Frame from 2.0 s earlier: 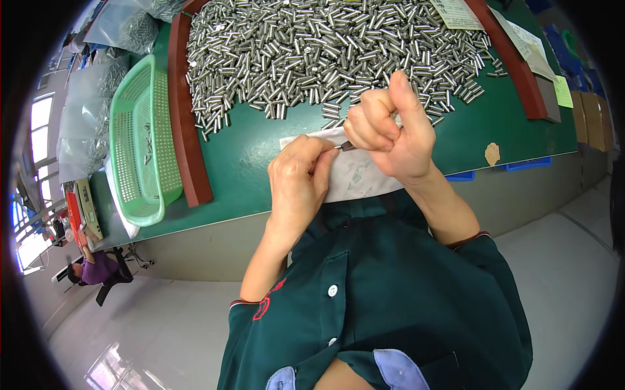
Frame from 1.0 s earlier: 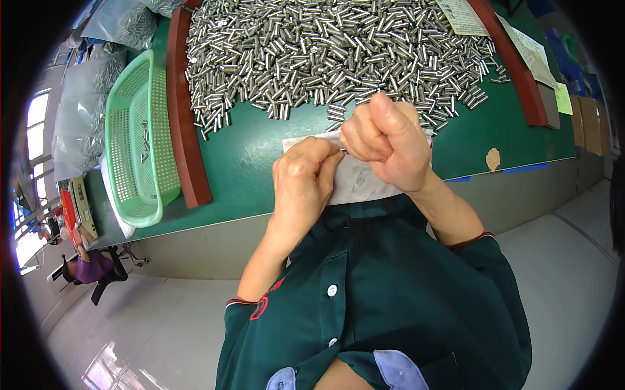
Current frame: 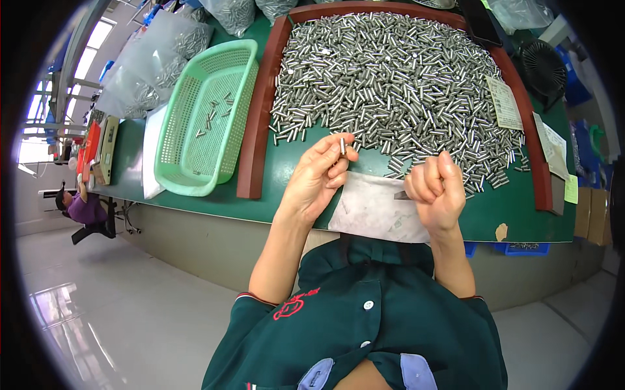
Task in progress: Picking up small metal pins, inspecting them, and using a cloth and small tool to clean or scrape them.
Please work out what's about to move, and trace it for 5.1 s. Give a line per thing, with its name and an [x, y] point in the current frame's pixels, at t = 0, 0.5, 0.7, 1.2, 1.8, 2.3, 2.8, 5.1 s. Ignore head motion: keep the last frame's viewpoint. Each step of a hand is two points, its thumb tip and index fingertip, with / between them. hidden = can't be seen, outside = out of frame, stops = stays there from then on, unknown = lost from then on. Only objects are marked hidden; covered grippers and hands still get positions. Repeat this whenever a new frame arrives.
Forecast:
small metal pin: hidden hidden hidden hidden [321, 133] [323, 138] [360, 166] hidden
handful of metal pins: [336, 167] [322, 161] [306, 153] hidden hidden hidden [335, 172] hidden
left hand: [335, 145]/[348, 138] [313, 135]/[325, 147] [327, 142]/[328, 148] [334, 145]/[323, 142] [318, 137]/[317, 139] [315, 141]/[324, 133] [353, 170]/[354, 170] [320, 144]/[327, 148]

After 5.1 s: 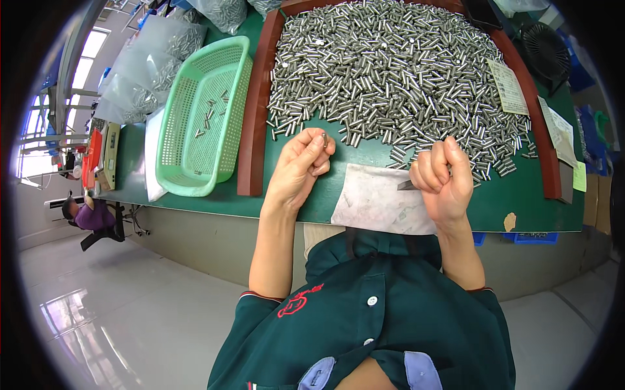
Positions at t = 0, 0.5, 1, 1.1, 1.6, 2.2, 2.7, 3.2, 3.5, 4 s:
handful of metal pins: hidden hidden [304, 146] [311, 147] hidden hidden [318, 140] [320, 145] [322, 147] [324, 152]
left hand: [318, 137]/[325, 140] [313, 135]/[325, 133] [326, 135]/[328, 141] [335, 140]/[335, 139] [347, 142]/[336, 138] [324, 134]/[330, 141] [332, 133]/[342, 129] [331, 136]/[344, 132] [326, 132]/[340, 126] [343, 142]/[345, 140]

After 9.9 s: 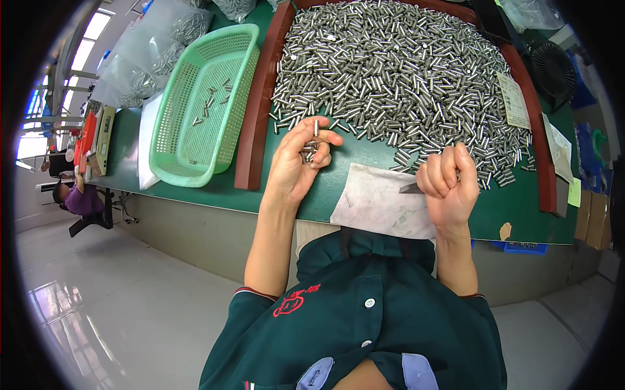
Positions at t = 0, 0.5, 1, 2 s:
left hand: [306, 124]/[322, 123] [298, 116]/[315, 127] [344, 127]/[330, 131] [326, 133]/[334, 135]

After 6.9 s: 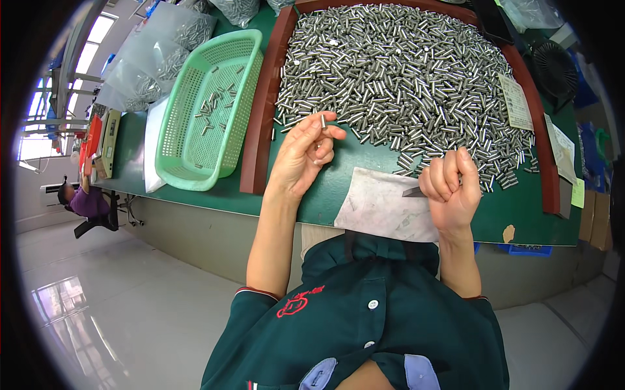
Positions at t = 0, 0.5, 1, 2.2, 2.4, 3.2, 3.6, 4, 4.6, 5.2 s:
small metal pin: hidden hidden hidden hidden hidden [353, 132] [339, 148] hidden hidden hidden
left hand: [314, 120]/[331, 116] [337, 127]/[335, 135] [346, 138]/[339, 133] [359, 139]/[350, 139] [360, 146]/[352, 140] [346, 131]/[357, 130] [333, 120]/[351, 134] [370, 149]/[379, 141] [374, 157]/[377, 152] [377, 158]/[378, 154]

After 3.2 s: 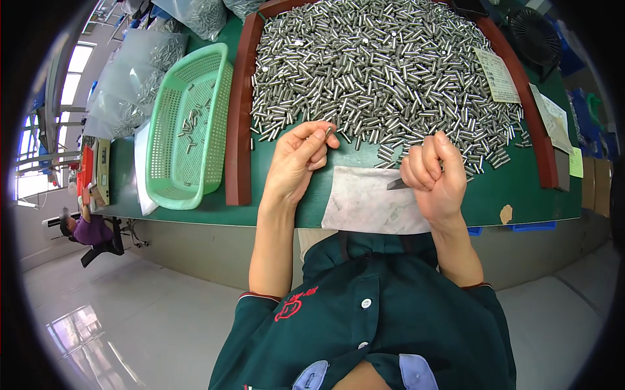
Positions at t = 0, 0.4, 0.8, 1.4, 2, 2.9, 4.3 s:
small metal pin: [328, 131] [315, 150] hidden hidden hidden hidden hidden
small metal pin: hidden hidden hidden [367, 150] [365, 152] [380, 183] [379, 182]
left hand: [320, 131]/[331, 128] [305, 122]/[325, 133] [349, 145]/[356, 136] [354, 153]/[357, 148] [356, 154]/[357, 149] [372, 186]/[369, 181] [371, 186]/[367, 185]
right hand: [438, 134]/[437, 174] [439, 134]/[437, 174] [438, 135]/[436, 175] [438, 135]/[436, 175] [437, 134]/[436, 175] [449, 137]/[431, 184] [419, 147]/[418, 189]

